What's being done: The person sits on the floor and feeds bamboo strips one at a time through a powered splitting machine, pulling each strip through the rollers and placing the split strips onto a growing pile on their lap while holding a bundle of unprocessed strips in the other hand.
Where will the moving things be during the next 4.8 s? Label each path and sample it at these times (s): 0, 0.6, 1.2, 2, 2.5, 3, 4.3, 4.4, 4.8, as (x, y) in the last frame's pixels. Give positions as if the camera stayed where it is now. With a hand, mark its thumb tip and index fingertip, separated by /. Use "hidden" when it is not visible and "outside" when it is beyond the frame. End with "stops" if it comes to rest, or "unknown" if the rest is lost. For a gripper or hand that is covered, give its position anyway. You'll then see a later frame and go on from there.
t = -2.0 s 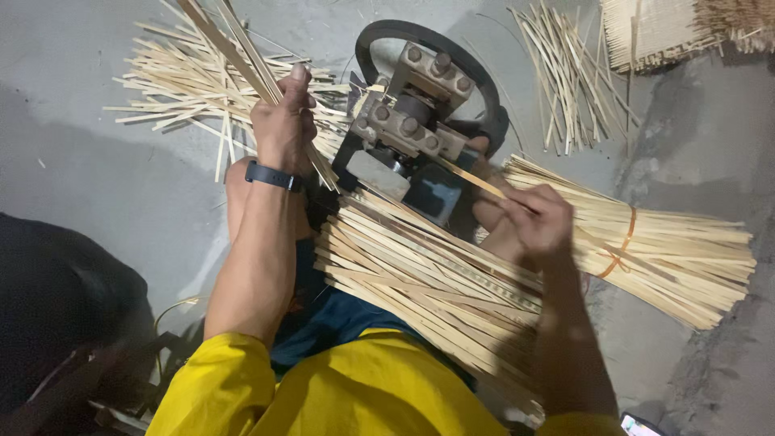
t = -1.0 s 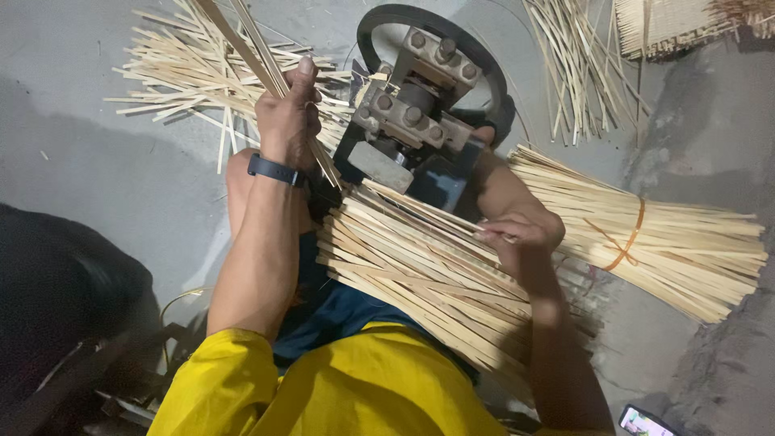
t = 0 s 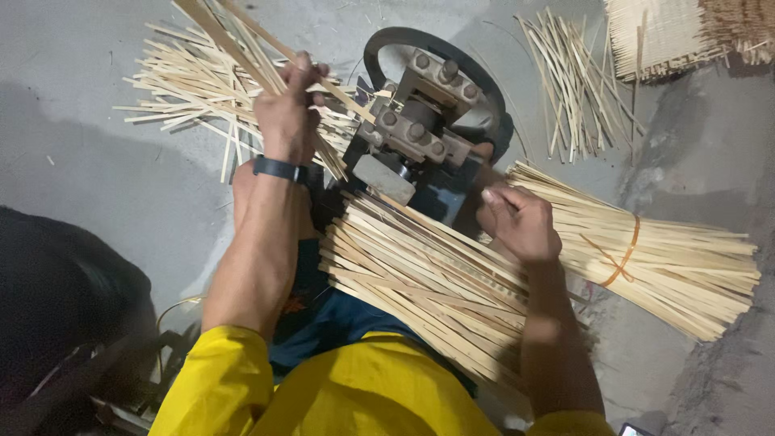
handful of bamboo strips: (266, 78) (467, 132) (251, 71) (289, 75) (234, 79) (280, 82) (230, 71) (239, 71) (295, 88)
bamboo strip: (297, 63) (495, 152) (530, 221) (301, 69) hidden hidden hidden hidden hidden
bamboo strip: hidden hidden hidden (474, 243) (534, 218) (392, 132) hidden hidden hidden
bamboo strip: hidden hidden hidden hidden hidden hidden (537, 223) (535, 222) (484, 193)
left hand: (303, 57)/(310, 69) (481, 183)/(485, 182) (287, 44)/(297, 50) (322, 64)/(335, 71) (255, 51)/(273, 58) (323, 68)/(328, 81) (261, 28)/(283, 40) (275, 41)/(287, 53) (335, 79)/(330, 76)
right hand: (485, 195)/(486, 186) (498, 151)/(492, 125) (552, 237)/(550, 237) (470, 246)/(478, 239) (545, 229)/(546, 219) (490, 198)/(490, 184) (560, 231)/(559, 238) (552, 226)/(553, 233) (504, 203)/(501, 205)

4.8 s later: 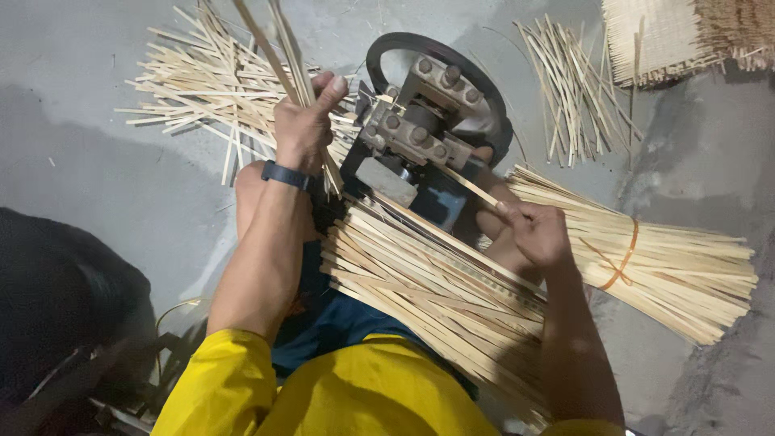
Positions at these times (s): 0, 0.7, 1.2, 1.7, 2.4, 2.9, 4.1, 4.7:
handful of bamboo strips: (298, 92) (288, 93) (291, 93) (275, 91) (277, 92) (291, 101) (296, 98) (259, 88)
bamboo strip: hidden (526, 238) (547, 232) (466, 182) hidden hidden hidden hidden
bamboo strip: hidden (519, 242) (523, 260) (520, 257) (528, 216) (480, 193) hidden hidden
bamboo strip: hidden hidden hidden hidden hidden hidden (409, 147) (266, 68)
left hand: (337, 83)/(332, 80) (323, 78)/(328, 93) (326, 81)/(331, 93) (318, 80)/(321, 97) (309, 82)/(312, 89) (324, 84)/(326, 91) (336, 81)/(343, 95) (284, 65)/(299, 70)
right hand: (504, 207)/(501, 208) (539, 257)/(537, 252) (545, 227)/(543, 224) (494, 211)/(495, 213) (511, 212)/(512, 207) (481, 195)/(482, 183) (491, 199)/(490, 196) (469, 259)/(466, 251)

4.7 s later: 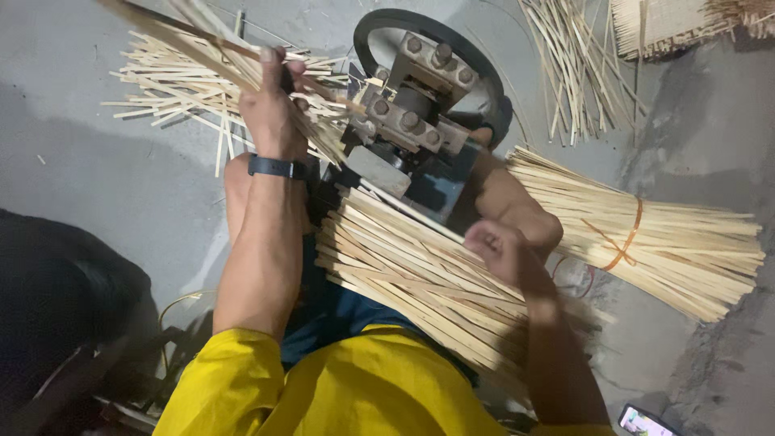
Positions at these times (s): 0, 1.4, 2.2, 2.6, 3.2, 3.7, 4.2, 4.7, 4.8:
handful of bamboo strips: (242, 75) (207, 48) (422, 118) (202, 66) (272, 79) (264, 69) (251, 77) (267, 75) (263, 72)
green-marked bamboo strip: (470, 242) (265, 36) (523, 120) (534, 210) (450, 161) (266, 41) hidden hidden hidden
bamboo strip: hidden hidden hidden hidden hidden (469, 241) (546, 214) (392, 122) (325, 77)
left hand: (267, 49)/(284, 54) (236, 2)/(248, 18) (474, 151)/(472, 144) (238, 26)/(254, 36) (314, 64)/(311, 72) (292, 49)/(308, 60) (277, 46)/(281, 78) (311, 59)/(314, 69) (303, 54)/(307, 65)
right hand: (468, 246)/(466, 238) (491, 184)/(490, 174) (520, 132)/(514, 120) (557, 221)/(559, 218) (517, 203)/(517, 200) (464, 244)/(464, 241) (535, 212)/(538, 203) (492, 189)/(493, 179) (478, 207)/(479, 200)

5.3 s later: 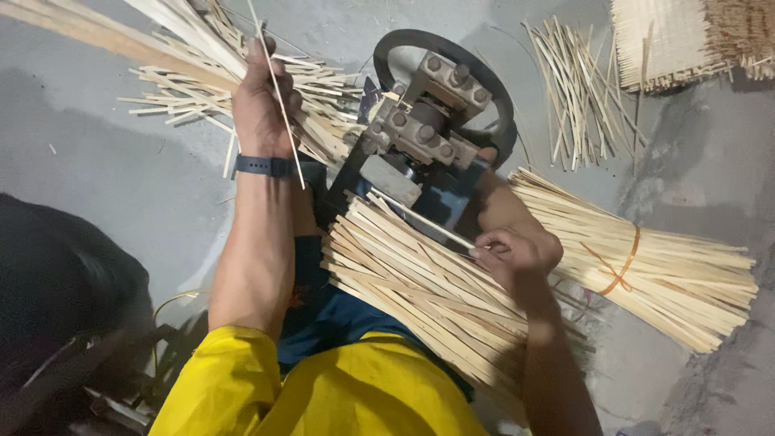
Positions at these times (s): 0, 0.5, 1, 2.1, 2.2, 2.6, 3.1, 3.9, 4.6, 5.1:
handful of bamboo strips: (228, 70) (252, 73) (287, 77) (259, 83) (236, 69) (290, 77) (287, 79) (291, 78) (301, 70) (289, 76)
bamboo strip: (276, 87) (297, 87) (325, 83) hidden hidden hidden hidden hidden hidden hidden
dark bamboo strip: (478, 249) (568, 245) (363, 108) hidden hidden hidden hidden hidden hidden hidden
bamboo strip: hidden hidden hidden (627, 136) (566, 177) (536, 228) hidden hidden hidden hidden
bamboo strip: hidden (477, 250) (477, 250) (477, 250) (477, 250) (477, 250) (474, 246) (405, 138) (360, 113) (573, 175)
left hand: (249, 43)/(271, 47) (286, 50)/(296, 62) (330, 66)/(328, 68) (307, 74)/(325, 83) (263, 46)/(289, 62) (329, 66)/(322, 88) (312, 61)/(327, 85) (341, 75)/(336, 84) (348, 59)/(350, 61) (329, 57)/(340, 74)
right hand: (478, 249)/(481, 242) (535, 217)/(537, 215) (486, 196)/(489, 195) (614, 169)/(600, 178) (604, 212)/(602, 232) (524, 221)/(525, 218) (467, 252)/(467, 246) (493, 202)/(494, 193) (476, 168)/(479, 146) (584, 190)/(574, 218)

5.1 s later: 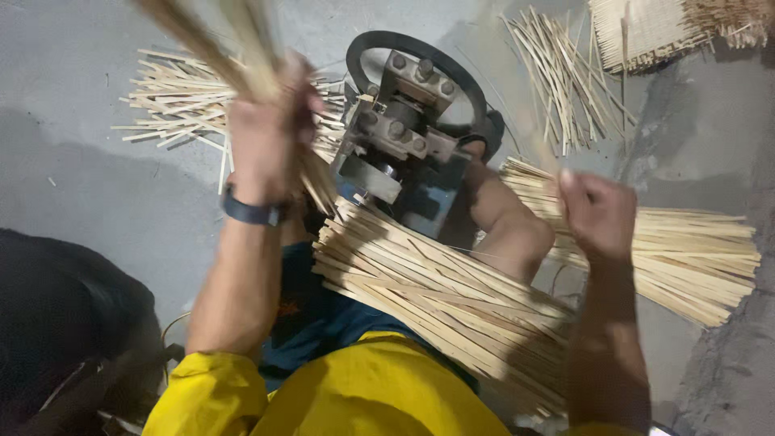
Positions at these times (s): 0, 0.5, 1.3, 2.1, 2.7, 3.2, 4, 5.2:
handful of bamboo strips: (260, 87) (270, 92) (269, 82) (255, 88) (280, 89) (255, 86) (214, 64) (266, 91)
bamboo strip: (551, 157) (504, 202) (285, 75) hidden hidden hidden hidden hidden
brown bamboo strip: hidden hidden (477, 255) (555, 224) (274, 70) hidden hidden hidden
bamboo strip: hidden hidden hidden hidden (482, 253) (537, 220) (265, 54) (513, 206)
left hand: (297, 65)/(311, 80) (304, 76)/(305, 95) (295, 61)/(311, 76) (288, 69)/(290, 92) (305, 67)/(319, 88) (277, 64)/(287, 88) (240, 28)/(254, 51) (303, 74)/(302, 86)
right hand: (565, 172)/(560, 201) (501, 201)/(503, 204) (460, 249)/(460, 245) (524, 213)/(524, 211) (460, 248)/(461, 242) (524, 218)/(532, 211) (479, 197)/(486, 183) (503, 202)/(505, 200)

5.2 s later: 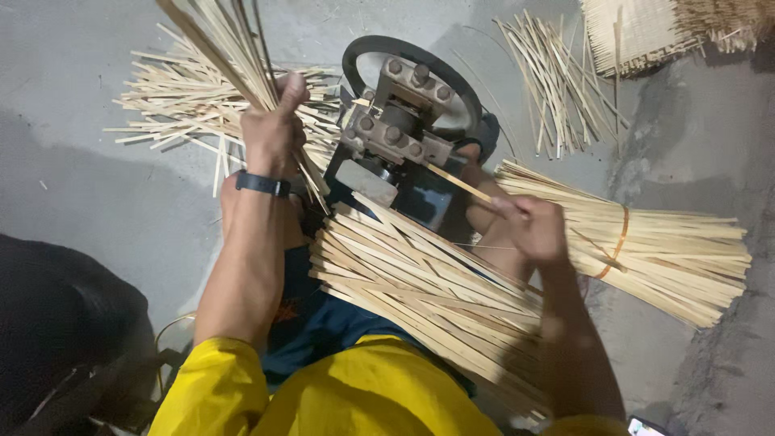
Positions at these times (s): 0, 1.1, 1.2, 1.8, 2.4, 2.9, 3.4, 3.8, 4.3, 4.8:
handful of bamboo strips: (262, 94) (280, 103) (280, 102) (252, 88) (197, 45) (245, 83) (251, 84) (255, 89) (276, 94) (251, 83)
brown bamboo strip: hidden (535, 225) (467, 189) (259, 66) hidden hidden hidden hidden hidden hidden
bamboo strip: hidden hidden hidden (462, 252) (513, 220) (457, 181) hidden hidden hidden hidden
bamboo strip: hidden hidden hidden hidden hidden hidden (465, 254) (524, 230) (390, 144) (281, 88)
bamboo strip: hidden hidden hidden hidden hidden hidden hidden (451, 244) (451, 244) (483, 236)
left hand: (298, 78)/(298, 90) (318, 92)/(317, 101) (319, 90)/(320, 100) (289, 72)/(293, 82) outside/(208, 7) (266, 59)/(281, 85) (272, 72)/(277, 62) (281, 73)/(292, 88) (313, 83)/(315, 101) (269, 68)/(286, 82)
right hand: (499, 205)/(500, 203) (494, 203)/(492, 199) (473, 194)/(474, 187) (452, 253)/(452, 249) (520, 229)/(520, 220) (475, 202)/(480, 186) (459, 255)/(459, 248) (508, 225)/(510, 222) (467, 195)/(472, 184) (496, 244)/(496, 241)

